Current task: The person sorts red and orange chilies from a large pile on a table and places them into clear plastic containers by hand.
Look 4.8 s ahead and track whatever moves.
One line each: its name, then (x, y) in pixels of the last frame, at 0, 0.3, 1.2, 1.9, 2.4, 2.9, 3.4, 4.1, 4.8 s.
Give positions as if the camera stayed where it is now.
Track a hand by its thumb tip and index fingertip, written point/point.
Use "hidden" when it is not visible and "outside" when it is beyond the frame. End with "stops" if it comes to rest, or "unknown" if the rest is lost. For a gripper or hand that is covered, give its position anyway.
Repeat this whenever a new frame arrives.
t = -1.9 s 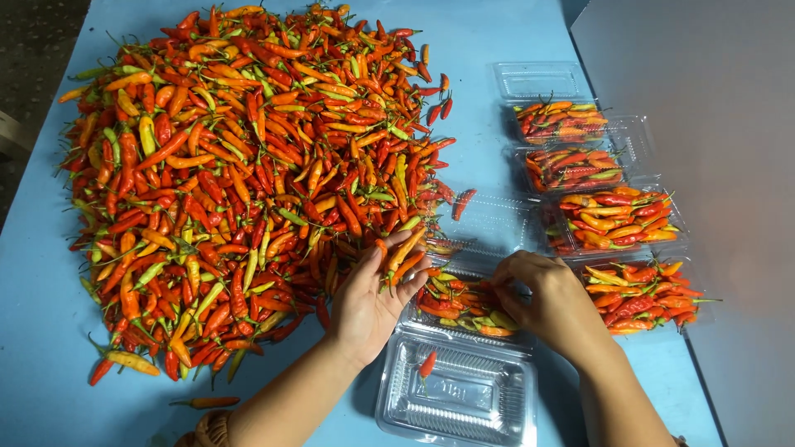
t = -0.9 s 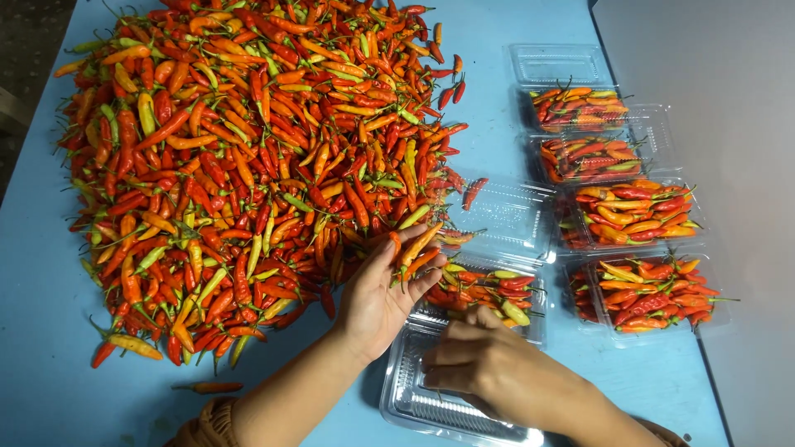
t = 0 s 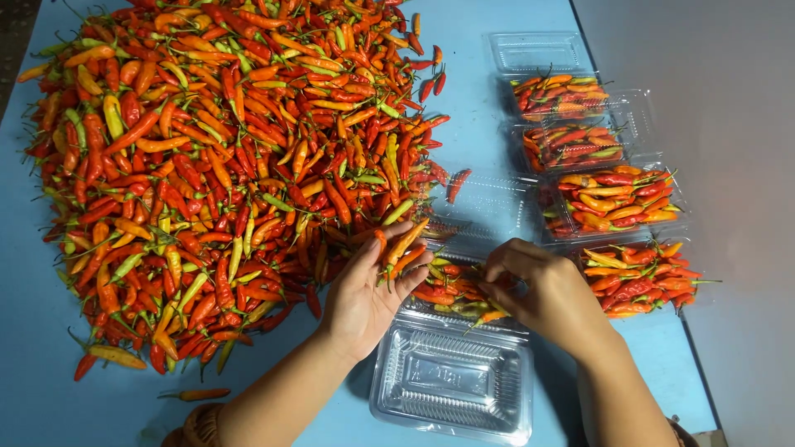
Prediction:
handful of orange and red chilies: (402, 251) (401, 252) (403, 250) (434, 277) (408, 262) (387, 244) (393, 247) (428, 287) (385, 242)
yellow-orange chili: (406, 242) (406, 242) (406, 240) (442, 267) (468, 254) (420, 300) (414, 303) (423, 304) (432, 306)
orange chili: hidden hidden hidden hidden hidden (397, 239) (403, 244) (438, 293) (469, 252)
left hand: (374, 242)/(407, 225) (373, 242)/(406, 225) (374, 242)/(407, 224) (414, 270)/(443, 253) (395, 249)/(419, 234) (369, 230)/(399, 209) (377, 239)/(404, 215) (419, 277)/(446, 256) (374, 239)/(405, 213)
right hand: (483, 288)/(490, 282) (480, 294)/(478, 287) (471, 305)/(473, 301) (456, 286)/(440, 264) (485, 265)/(491, 258) (439, 307)/(448, 309) (445, 309)/(420, 306) (453, 300)/(444, 282) (490, 258)/(496, 261)

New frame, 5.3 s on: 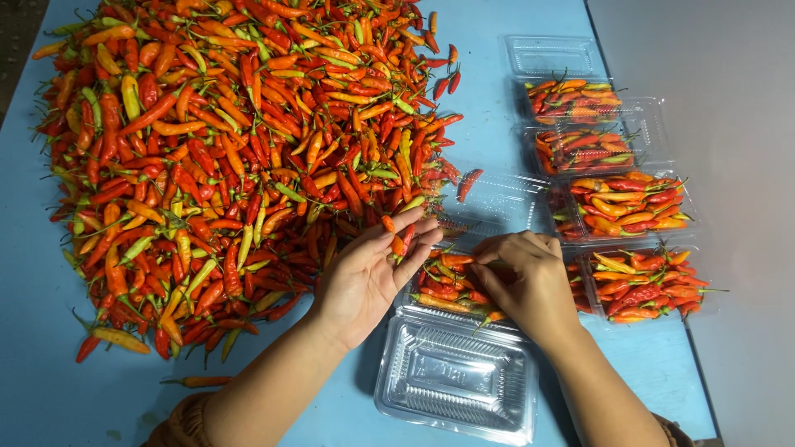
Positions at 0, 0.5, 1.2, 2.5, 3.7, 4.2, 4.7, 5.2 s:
handful of orange and red chilies: (400, 238) (401, 243) (437, 279) (415, 253) (445, 281) (429, 260) (443, 267) hidden
short orange chili: (397, 246) (396, 248) hidden (409, 253) (466, 274) hidden hidden hidden
left hand: (390, 234)/(420, 209) (394, 235)/(423, 208) (437, 277)/(466, 248) (410, 268)/(436, 225) (450, 302)/(460, 242) (425, 284)/(432, 221) (428, 286)/(437, 227) (442, 292)/(449, 235)
right hand: (473, 267)/(478, 267) (469, 265)/(462, 259) (459, 287)/(441, 265) (482, 276)/(474, 271) (478, 281)/(475, 273) (490, 285)/(485, 280) (482, 281)/(469, 279) (470, 288)/(466, 282)

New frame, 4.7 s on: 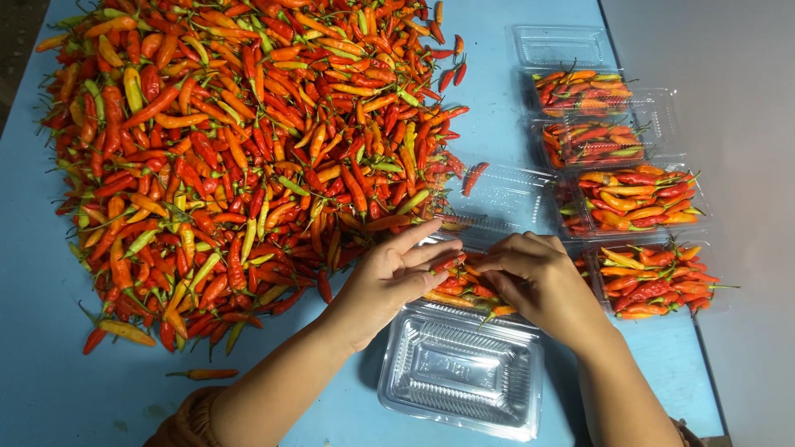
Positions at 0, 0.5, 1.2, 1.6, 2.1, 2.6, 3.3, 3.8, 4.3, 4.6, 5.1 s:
left hand: (432, 281)/(441, 221) (446, 287)/(453, 229) (425, 262)/(433, 222) (416, 268)/(426, 237) (423, 280)/(431, 251) (423, 283)/(433, 254) (422, 283)/(432, 254) (422, 280)/(432, 252) (412, 280)/(432, 260) (413, 280)/(434, 256) (444, 305)/(465, 283)
right hand: (486, 276)/(474, 273) (474, 283)/(470, 277) (494, 277)/(498, 272) (491, 286)/(489, 281) (477, 285)/(466, 274) (484, 284)/(474, 283) (486, 299)/(477, 287) (501, 298)/(496, 288) (496, 320)/(484, 309) (490, 311)/(486, 316) (495, 308)/(483, 308)

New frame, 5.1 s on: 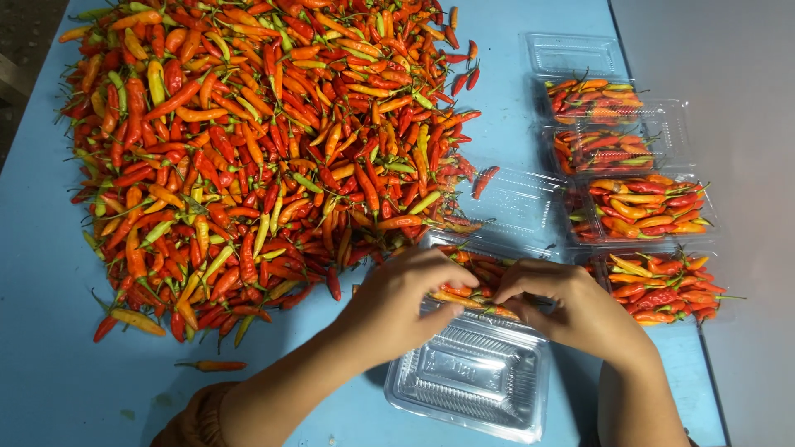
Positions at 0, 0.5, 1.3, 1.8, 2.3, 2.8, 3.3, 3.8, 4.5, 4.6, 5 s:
left hand: (456, 302)/(477, 282) (482, 313)/(489, 310) (484, 299)/(497, 292) (484, 296)/(496, 293) (490, 313)/(495, 316) (298, 261)/(326, 230) (140, 239)/(139, 204) (147, 245)/(160, 214) (205, 246)/(214, 221) (210, 247)/(217, 221) (221, 244)/(221, 221)
right hand: (506, 308)/(494, 307) (524, 315)/(510, 306) (528, 316)/(515, 314) (519, 313)/(504, 310) (522, 313)/(509, 317) (475, 296)/(446, 287) (280, 298)/(250, 232) (244, 289)/(230, 217) (359, 217)/(371, 131) (363, 205)/(370, 133) (370, 200)/(403, 116)

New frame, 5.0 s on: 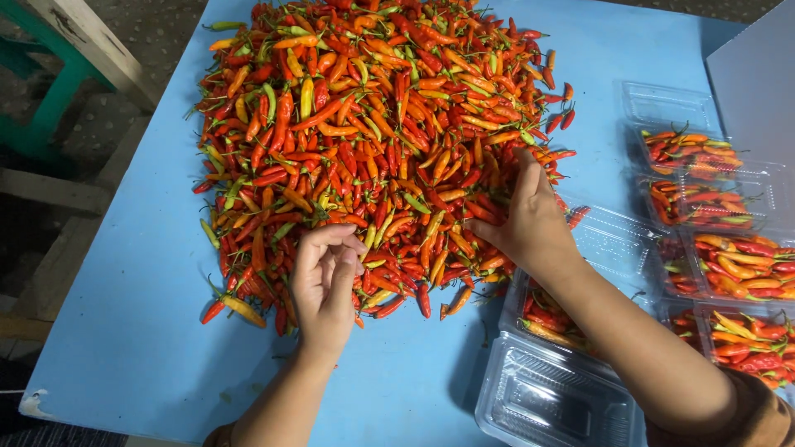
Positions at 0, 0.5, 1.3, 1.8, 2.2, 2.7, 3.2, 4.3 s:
handful of red, orange and green chilies: hidden hidden (532, 179) (529, 177) (526, 175) (522, 172) (526, 217) (480, 259)
left hand: (352, 252)/(354, 231) (352, 251)/(356, 233) (356, 250)/(362, 236) (365, 257)/(373, 242) (365, 256)/(372, 244) (373, 258)/(381, 245) (450, 258)/(469, 243) (448, 245)/(475, 245)
right hand: (470, 224)/(517, 151) (475, 233)/(509, 167) (523, 191)/(528, 172) (465, 212)/(514, 181) (483, 206)/(515, 173) (508, 189)/(527, 172) (544, 200)/(542, 187) (470, 250)/(474, 235)

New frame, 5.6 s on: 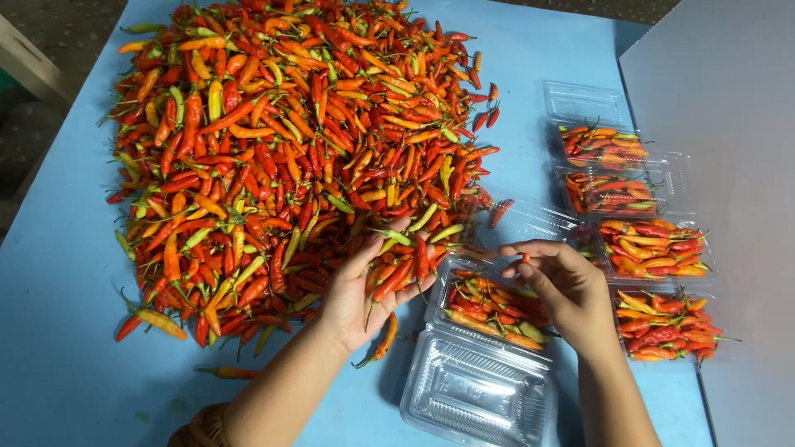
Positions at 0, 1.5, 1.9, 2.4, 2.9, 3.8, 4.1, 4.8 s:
handful of red, orange and green chilies: (400, 261) (405, 268) (380, 252) (382, 253) (404, 275) stops
curved orange chili: (385, 338) (385, 338) (385, 338) (455, 304) (519, 273) (512, 277) (504, 279) (516, 277)
left hand: (381, 235)/(411, 222) (389, 248)/(417, 227) (363, 237)/(389, 210) (365, 240)/(390, 213) (390, 257)/(419, 232) stops
right hand: (522, 271)/(517, 248) (519, 296)/(507, 283) (418, 379)/(408, 361) (381, 362)/(374, 366) (542, 283)/(548, 273) (538, 286)/(536, 279) (522, 296)/(519, 278) (532, 297)/(522, 272)

